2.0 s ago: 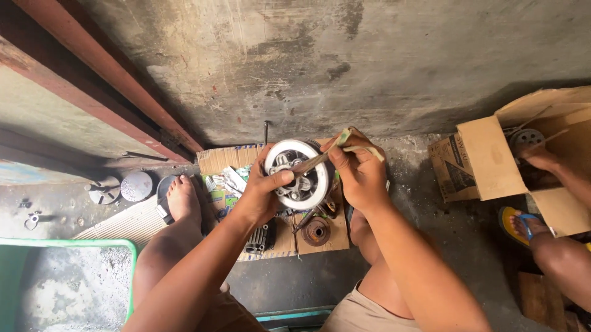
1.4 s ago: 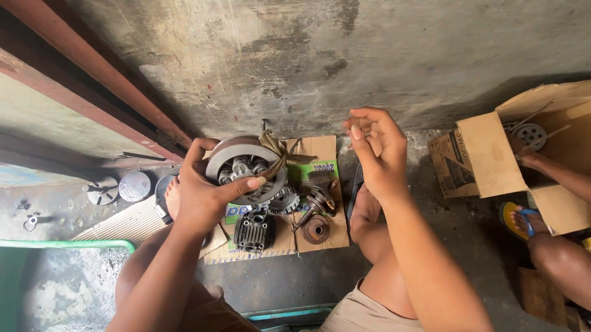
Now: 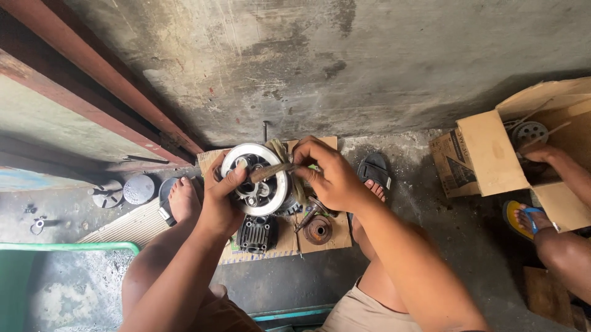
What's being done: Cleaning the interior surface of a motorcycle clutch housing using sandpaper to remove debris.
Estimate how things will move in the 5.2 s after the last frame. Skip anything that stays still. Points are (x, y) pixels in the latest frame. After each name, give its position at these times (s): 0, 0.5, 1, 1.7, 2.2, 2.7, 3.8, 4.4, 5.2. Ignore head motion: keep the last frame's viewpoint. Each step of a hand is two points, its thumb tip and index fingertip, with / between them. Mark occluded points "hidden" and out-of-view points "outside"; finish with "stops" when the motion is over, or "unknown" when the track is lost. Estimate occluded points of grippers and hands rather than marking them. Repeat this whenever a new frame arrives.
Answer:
round metal clutch assembly: (255, 180) (259, 169) (257, 163) (257, 164) (272, 168) (261, 167) (274, 167) (280, 164) (281, 172)
dirty olive-brown rag: (283, 167) (287, 160) (287, 159) (285, 158) (300, 151) (376, 109) hidden hidden (321, 156)
left hand: (248, 163)/(248, 156) (246, 150)/(257, 146) (243, 143)/(251, 143) (248, 143)/(241, 153) (283, 153)/(253, 152) (261, 146)/(240, 154) (243, 154)/(245, 155) (255, 157)/(256, 150) (292, 189)/(259, 144)
right hand: (296, 165)/(297, 167) (305, 158)/(307, 161) (304, 158)/(301, 159) (289, 161)/(292, 154) (318, 139)/(317, 141) (397, 107)/(399, 110) (288, 161)/(286, 138) (299, 153)/(291, 132) (340, 150)/(333, 121)

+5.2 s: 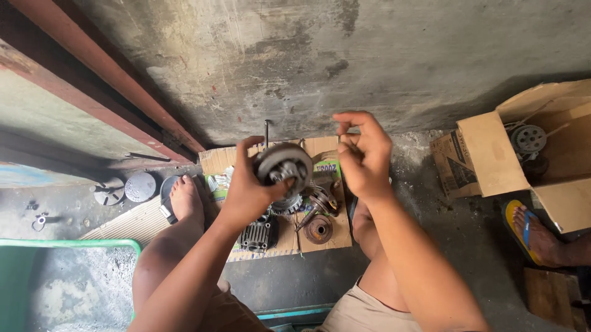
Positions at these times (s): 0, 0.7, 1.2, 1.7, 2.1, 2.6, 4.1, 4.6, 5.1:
round metal clutch assembly: (284, 170) (311, 198) (300, 202) (291, 190) (286, 175) (286, 178) (290, 162) (288, 174) (291, 184)
dirty olive-brown rag: (323, 154) (345, 147) (302, 154) (298, 142) (294, 148) (299, 153) (313, 144) (308, 160) (298, 170)
left hand: (294, 186)/(262, 142) (315, 217)/(319, 172) (300, 217)/(301, 159) (289, 201)/(283, 146) (294, 181)/(274, 143) (295, 178)/(279, 142) (295, 167)/(274, 137) (306, 188)/(289, 146) (309, 198)/(296, 160)
right hand: (341, 148)/(335, 120) (373, 132)/(364, 111) (312, 170)/(298, 142) (311, 149)/(305, 137) (310, 158)/(298, 154) (309, 159)/(306, 157) (312, 147)/(314, 151) (305, 163)/(308, 157) (284, 180)/(297, 172)

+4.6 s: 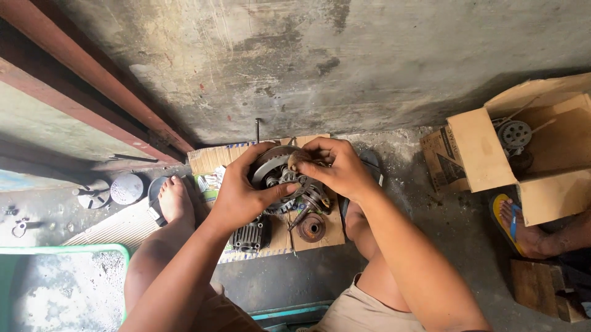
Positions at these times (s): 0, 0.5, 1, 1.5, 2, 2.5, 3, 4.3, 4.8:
round metal clutch assembly: (281, 174) (283, 184) (283, 153) (280, 158) (279, 173) (283, 184) stops
dirty olive-brown rag: (300, 160) (291, 169) (309, 135) (310, 141) (306, 153) (305, 165) (301, 169) stops
left hand: (299, 188)/(281, 145) (302, 198)/(288, 160) (277, 149)/(259, 139) (296, 172)/(270, 140) (299, 195)/(281, 162) (297, 202)/(275, 182) (294, 204)/(272, 182) (299, 201)/(278, 175) (298, 204)/(277, 174)
right hand: (298, 162)/(300, 156) (277, 180)/(290, 171) (308, 137)/(300, 143) (306, 138)/(303, 150) (297, 158)/(292, 150) (297, 166)/(289, 160) (292, 170)/(285, 163) (287, 172)/(274, 158) (285, 177)/(279, 163)

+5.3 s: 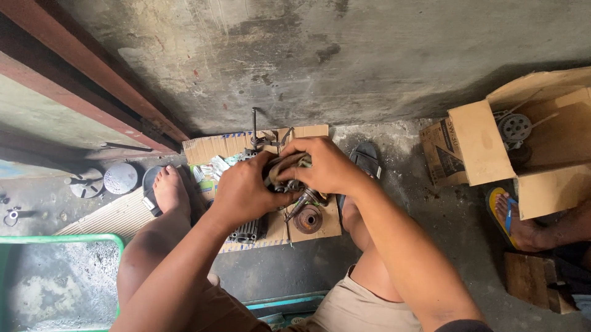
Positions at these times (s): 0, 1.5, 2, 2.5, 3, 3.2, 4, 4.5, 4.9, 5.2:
round metal clutch assembly: (283, 179) (257, 151) (264, 157) (256, 156) (262, 163) (274, 176) (261, 171) (267, 172) (259, 163) (268, 169)
dirty olive-brown rag: (291, 164) (282, 169) (282, 163) (262, 159) (270, 167) (304, 146) (285, 165) (293, 160) (272, 167) (293, 159)
left hand: (295, 198)/(275, 166) (231, 135)/(250, 127) (235, 134)/(265, 129) (223, 142)/(250, 129) (253, 146)/(267, 123) (255, 156)/(280, 129) (235, 147)/(272, 126) (251, 155)/(280, 128) (237, 139)/(267, 133) (257, 147)/(276, 146)
right hand: (275, 178)/(278, 161) (278, 156)/(273, 153) (285, 142)/(282, 141) (257, 178)/(252, 165) (260, 178)/(256, 163) (295, 130)/(283, 127) (272, 160)/(272, 142) (284, 150)/(280, 141) (263, 167)/(256, 148) (281, 144)/(273, 129)

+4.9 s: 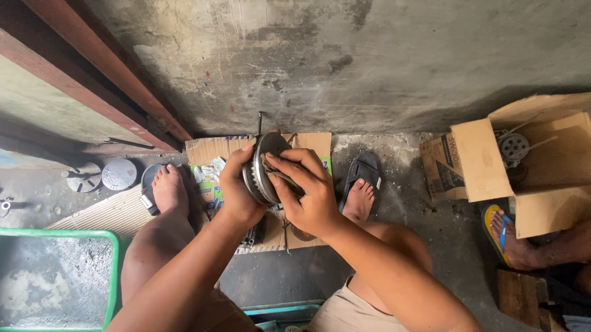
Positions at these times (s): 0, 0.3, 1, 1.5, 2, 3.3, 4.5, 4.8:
dirty olive-brown rag: (283, 174) (302, 167) (280, 173) (281, 182) (289, 170) (290, 160) (276, 182) (286, 178)
left hand: (247, 143)/(277, 139) (266, 152)/(284, 153) (251, 142)/(267, 125) (244, 144)/(262, 127) (261, 152)/(277, 132) (249, 144)/(268, 136) (244, 147)/(276, 146) (256, 153)/(279, 135)
right hand: (274, 174)/(268, 154) (292, 151)/(284, 136) (274, 169)/(263, 158) (268, 174)/(259, 162) (280, 161)/(274, 148) (278, 150)/(274, 138) (270, 184)/(261, 173) (277, 168)/(270, 162)

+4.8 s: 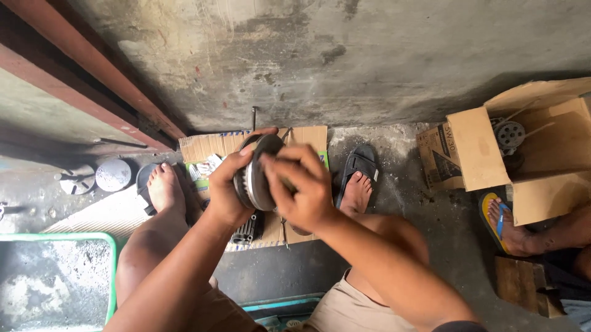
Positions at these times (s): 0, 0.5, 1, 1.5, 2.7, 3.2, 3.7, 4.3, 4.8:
round metal clutch assembly: (259, 172) (261, 173) (262, 174) (248, 160) (252, 162) (253, 177) (253, 175) (251, 164) (251, 163)
dirty olive-brown rag: (280, 175) (280, 179) (293, 157) (256, 185) (251, 188) (262, 168) (269, 156) (258, 175) (255, 186)
left hand: (248, 151)/(271, 132) (245, 145)/(273, 129) (245, 149)/(269, 141) (218, 136)/(251, 117) (229, 141)/(260, 128) (240, 145)/(268, 138) (236, 144)/(265, 129) (233, 143)/(258, 129) (230, 142)/(256, 129)
right hand: (271, 165)/(263, 160) (267, 171)/(257, 161) (287, 145)/(275, 132) (263, 188)/(244, 171) (250, 187)/(245, 168) (263, 166)/(256, 150) (267, 151)/(270, 144) (259, 169)/(259, 168) (252, 182)/(261, 187)

